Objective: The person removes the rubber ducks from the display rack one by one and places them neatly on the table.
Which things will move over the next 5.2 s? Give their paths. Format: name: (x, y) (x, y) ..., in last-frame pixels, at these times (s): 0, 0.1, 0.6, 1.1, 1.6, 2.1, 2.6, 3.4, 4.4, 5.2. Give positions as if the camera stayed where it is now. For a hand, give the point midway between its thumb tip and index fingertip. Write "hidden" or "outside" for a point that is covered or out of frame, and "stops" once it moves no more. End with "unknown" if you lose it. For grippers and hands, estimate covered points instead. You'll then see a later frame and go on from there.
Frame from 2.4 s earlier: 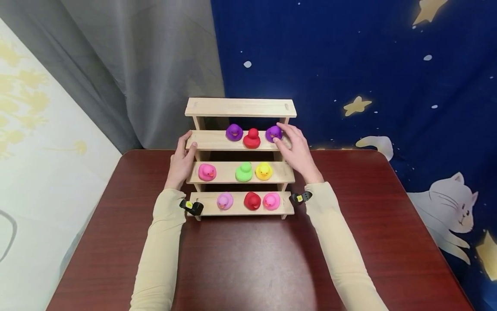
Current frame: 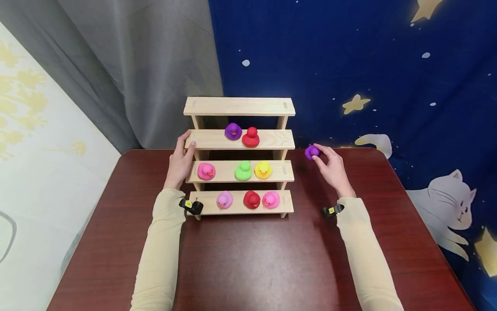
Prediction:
purple rubber duck: (312, 153) (312, 155) (309, 165) (309, 171) stops
right hand: (310, 151) (310, 153) (306, 163) (306, 169) (306, 172) (305, 165) (296, 159) (288, 148) (254, 135) (247, 132)

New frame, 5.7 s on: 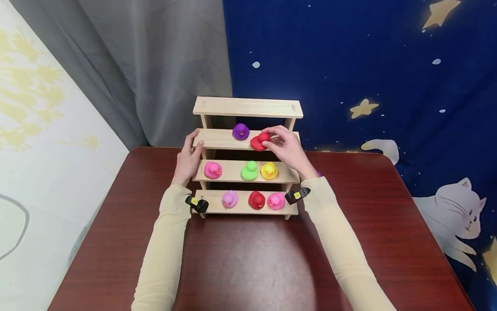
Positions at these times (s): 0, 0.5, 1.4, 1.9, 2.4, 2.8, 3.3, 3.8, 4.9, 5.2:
red rubber duck: (260, 142) (266, 150) (287, 158) (308, 164) (320, 170) (332, 175) (334, 176) (331, 175) stops
right hand: (259, 138) (265, 146) (287, 155) (308, 162) (321, 167) (332, 173) (334, 176) (331, 174) (338, 169) (340, 164)

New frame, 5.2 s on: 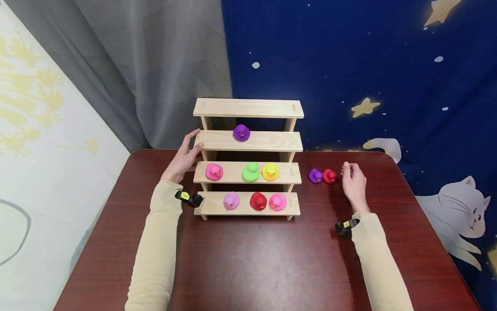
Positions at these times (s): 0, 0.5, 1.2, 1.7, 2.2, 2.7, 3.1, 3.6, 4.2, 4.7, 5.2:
purple rubber duck: (241, 133) (241, 133) (241, 133) (241, 133) (241, 133) (241, 133) (241, 133) (241, 133) (243, 135) (250, 135) (260, 141)
right hand: (342, 164) (330, 156) (303, 150) (290, 145) (272, 141) (256, 139) (242, 134) (236, 132) (240, 133) (247, 133) (258, 139)

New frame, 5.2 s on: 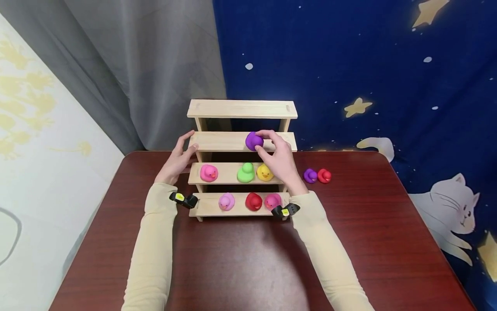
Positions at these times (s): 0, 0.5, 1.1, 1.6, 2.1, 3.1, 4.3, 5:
purple rubber duck: (254, 142) (270, 144) (291, 147) (311, 151) (325, 155) (340, 167) (338, 176) (338, 177)
left hand: (191, 138) (191, 138) (191, 138) (191, 139) (191, 139) (191, 138) (191, 138) (183, 152)
right hand: (252, 140) (269, 142) (290, 146) (309, 150) (325, 155) (341, 166) (339, 175) (335, 169)

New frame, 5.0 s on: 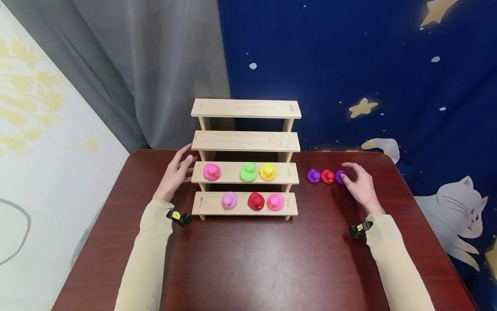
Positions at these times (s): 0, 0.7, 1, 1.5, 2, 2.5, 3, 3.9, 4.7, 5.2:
yellow rubber duck: (268, 172) (268, 172) (268, 172) (268, 172) (268, 172) (267, 172) (268, 174) (285, 175) (300, 176) (311, 179)
left hand: (187, 150) (190, 164) (193, 168) stops
right hand: (339, 170) (325, 166) (314, 166) (294, 167) (276, 172) (263, 171) (264, 172) (281, 173) (298, 174) (309, 178)

